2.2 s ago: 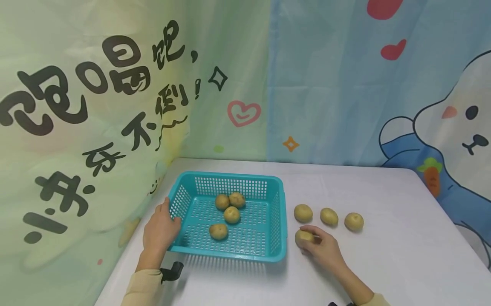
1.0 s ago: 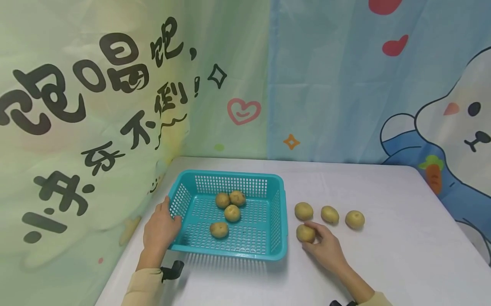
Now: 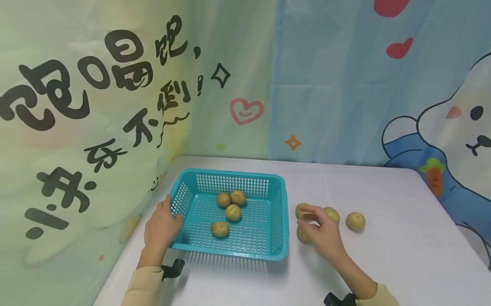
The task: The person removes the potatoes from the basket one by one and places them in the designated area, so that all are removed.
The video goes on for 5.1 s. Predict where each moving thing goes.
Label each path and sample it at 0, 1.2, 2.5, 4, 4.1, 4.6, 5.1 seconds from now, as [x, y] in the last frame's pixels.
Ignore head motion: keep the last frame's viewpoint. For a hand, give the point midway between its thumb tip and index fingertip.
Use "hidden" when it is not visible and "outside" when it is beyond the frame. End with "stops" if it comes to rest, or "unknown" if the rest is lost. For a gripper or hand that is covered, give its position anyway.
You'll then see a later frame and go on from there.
yellow potato: [233, 213] [233, 213] [236, 217] [245, 209] [248, 212] [270, 214] [291, 219]
right hand: [303, 213] [250, 187] [242, 213] [243, 210] [246, 212] [270, 214] [291, 215]

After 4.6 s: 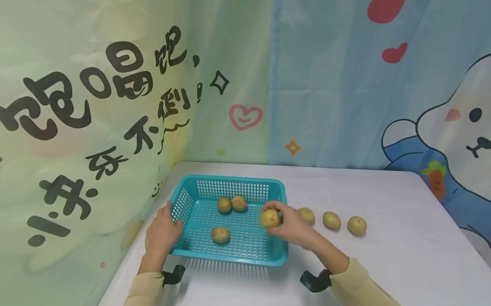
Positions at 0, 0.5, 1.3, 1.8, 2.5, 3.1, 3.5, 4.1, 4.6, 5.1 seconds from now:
yellow potato: [269, 218] [291, 224] [323, 242] [333, 245] stops
right hand: [270, 218] [290, 219] [321, 237] [331, 240] [336, 240] [340, 240] [345, 240] [327, 227] [283, 228] [256, 230]

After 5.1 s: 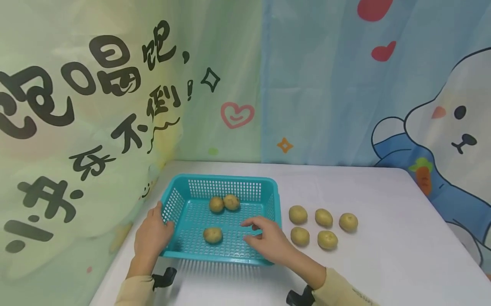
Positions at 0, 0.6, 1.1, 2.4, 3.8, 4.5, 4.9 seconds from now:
yellow potato: [213, 235] [213, 235] [212, 234] [216, 242] [267, 232] [302, 235] [335, 243]
right hand: [249, 229] [228, 229] [217, 228] [217, 241] [266, 230] [303, 230] [334, 237]

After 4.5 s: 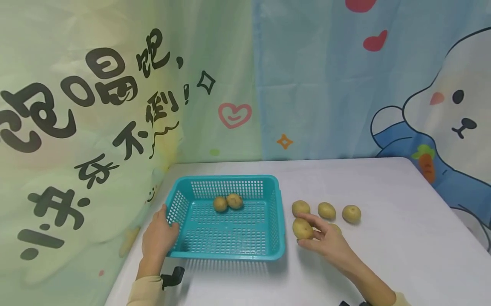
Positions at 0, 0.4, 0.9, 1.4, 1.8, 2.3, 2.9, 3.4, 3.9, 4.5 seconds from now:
yellow potato: [302, 229] [336, 235] [354, 240] [358, 238] stops
right hand: [303, 224] [335, 229] [352, 233] [357, 232] [357, 231] [361, 230] [356, 216] [299, 198] [268, 188] [253, 184]

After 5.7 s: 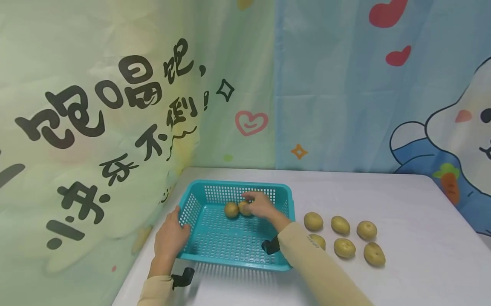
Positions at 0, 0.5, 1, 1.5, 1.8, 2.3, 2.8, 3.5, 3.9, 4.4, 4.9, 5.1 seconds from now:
yellow potato: [245, 208] [241, 218] [234, 222] [233, 223] [233, 216] [257, 211] [281, 221] [318, 256] [321, 267] [325, 269] stops
right hand: [249, 200] [247, 214] [238, 219] [236, 220] [237, 215] [259, 211] [282, 217] [318, 249] [321, 261] [326, 263] [332, 263] [334, 264]

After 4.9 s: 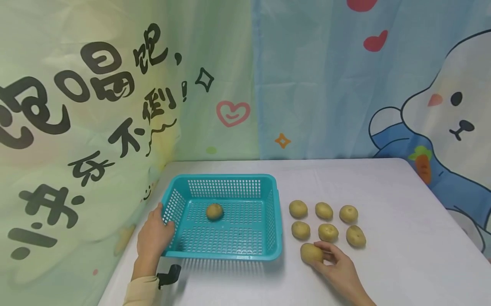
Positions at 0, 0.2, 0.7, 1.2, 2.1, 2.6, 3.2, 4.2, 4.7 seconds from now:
right hand: [316, 248] [319, 249] [331, 245] [295, 222] [250, 183] [243, 180] [227, 186] [219, 209] [217, 211]

